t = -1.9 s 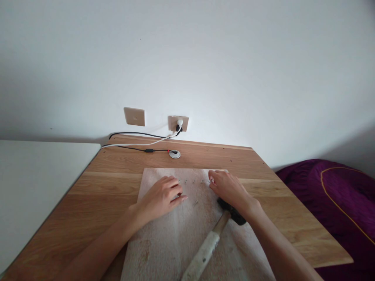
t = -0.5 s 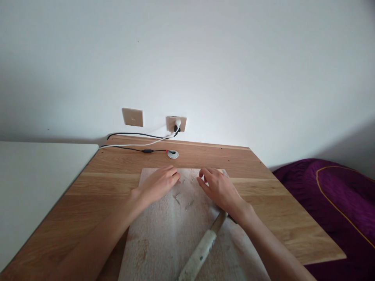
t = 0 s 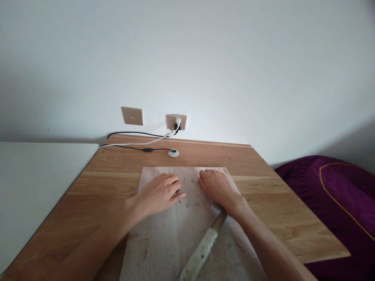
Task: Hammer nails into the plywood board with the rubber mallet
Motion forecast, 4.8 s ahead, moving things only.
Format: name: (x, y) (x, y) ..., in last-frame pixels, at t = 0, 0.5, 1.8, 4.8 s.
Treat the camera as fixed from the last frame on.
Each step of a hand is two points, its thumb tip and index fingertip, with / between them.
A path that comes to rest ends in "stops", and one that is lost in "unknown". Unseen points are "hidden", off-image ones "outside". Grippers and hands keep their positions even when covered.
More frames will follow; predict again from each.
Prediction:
pale plywood board: (189, 222) (189, 222) (189, 222) (111, 231)
left hand: (184, 192)/(177, 192) (182, 177)/(186, 181) (164, 204)/(163, 211) (28, 220)/(21, 224)
right hand: (202, 177)/(204, 182) (200, 190)/(200, 195) (197, 189)/(195, 193) (181, 233)/(174, 221)

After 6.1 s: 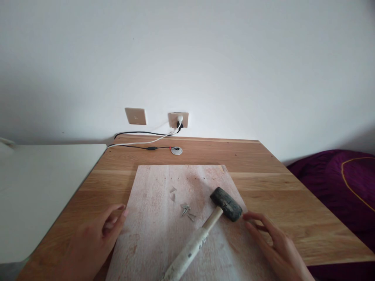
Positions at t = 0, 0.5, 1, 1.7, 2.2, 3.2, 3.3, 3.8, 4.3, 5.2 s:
rubber mallet with black head: (203, 232) (203, 232) (222, 226) (247, 228) (246, 224) (244, 224) (245, 224) (244, 220) (251, 205) (244, 203)
small steel nail: (173, 190) (173, 190) (176, 186) (199, 177) (214, 171) (213, 176) stops
left hand: (123, 213)/(123, 212) (172, 175)/(174, 174) (174, 190)/(178, 191) (195, 180)/(198, 184) (215, 176)/(216, 176) (215, 179)/(214, 179) (215, 179)/(214, 178) (214, 178)/(215, 178) (211, 177)/(218, 172) (211, 177)/(219, 166)
right hand: (248, 221)/(244, 218) (216, 232)/(208, 218) (210, 223)/(210, 236) (238, 228)/(232, 225) (240, 226)/(231, 224) (240, 227)/(232, 226) (239, 226)/(232, 229) (233, 208)/(229, 221) (235, 189)/(234, 191) (229, 183)/(227, 186)

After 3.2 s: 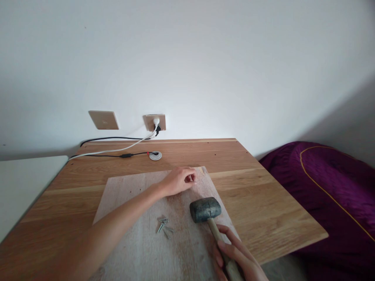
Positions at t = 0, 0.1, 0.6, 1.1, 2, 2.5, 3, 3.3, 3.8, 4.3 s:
rubber mallet with black head: (219, 239) (219, 238) (216, 237) (225, 213) (218, 213) (221, 210) (221, 212) (222, 211) (223, 215) (217, 213)
left hand: (194, 184)/(194, 184) (195, 184)/(194, 183) (194, 182)/(195, 183) (191, 182)/(198, 176) (191, 182)/(199, 170) (190, 182)/(199, 167) (189, 181)/(199, 167) (189, 181)/(199, 168) (190, 182)/(198, 170) (191, 181)/(199, 173)
right hand: (218, 236)/(212, 233) (217, 235)/(211, 237) (211, 216)/(208, 229) (213, 194)/(213, 194) (207, 189)/(206, 190) (210, 188)/(209, 189) (209, 190)/(209, 192) (209, 190)/(208, 190) (211, 193)/(210, 195) (207, 192)/(205, 191)

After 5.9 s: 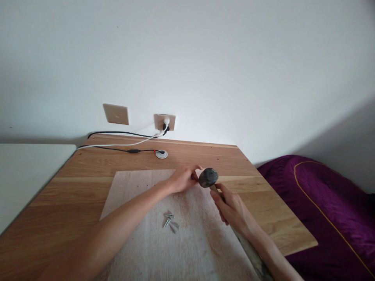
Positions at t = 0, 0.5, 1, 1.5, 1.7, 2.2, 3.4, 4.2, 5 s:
small steel nail: hidden hidden hidden hidden hidden (152, 203) hidden (190, 178) (190, 180)
left hand: (195, 182)/(203, 173) (193, 182)/(203, 173) (194, 182)/(203, 173) (196, 182)/(203, 173) (194, 182)/(203, 173) (192, 184)/(203, 173) (151, 199)/(162, 203) (189, 179)/(191, 180) (189, 182)/(191, 182)

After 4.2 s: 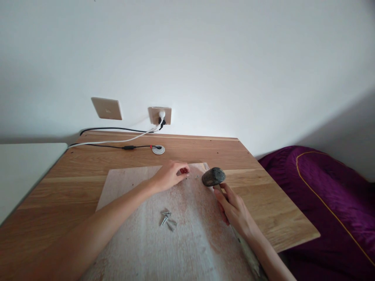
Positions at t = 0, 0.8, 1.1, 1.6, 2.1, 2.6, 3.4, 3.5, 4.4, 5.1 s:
rubber mallet with black head: (229, 210) (229, 211) (228, 211) (229, 212) (229, 212) (229, 211) (217, 207) (214, 207) (216, 210) (219, 208)
right hand: (214, 189)/(212, 190) (214, 189)/(211, 189) (214, 190)/(212, 190) (214, 189)/(212, 190) (214, 189)/(212, 190) (214, 189)/(212, 190) (202, 187)/(199, 187) (200, 187)/(197, 188) (199, 189)/(197, 189) (201, 187)/(199, 187)

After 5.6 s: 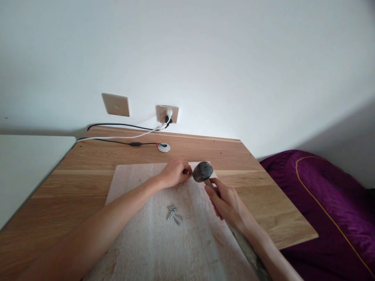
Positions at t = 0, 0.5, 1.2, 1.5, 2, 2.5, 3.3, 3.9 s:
rubber mallet with black head: (221, 205) (224, 204) (222, 204) (224, 203) (219, 205) (222, 204) (223, 216) (222, 215)
left hand: (187, 175)/(191, 178) (187, 175)/(191, 178) (188, 175)/(191, 178) (188, 175)/(191, 179) (188, 175)/(190, 177) (187, 175)/(191, 178) (189, 178)/(191, 175) (169, 209)/(169, 210)
right hand: (207, 186)/(204, 188) (208, 185)/(205, 186) (207, 184)/(203, 183) (208, 184)/(204, 182) (206, 186)/(203, 186) (207, 185)/(203, 184) (209, 198)/(206, 198) (209, 197)/(206, 199)

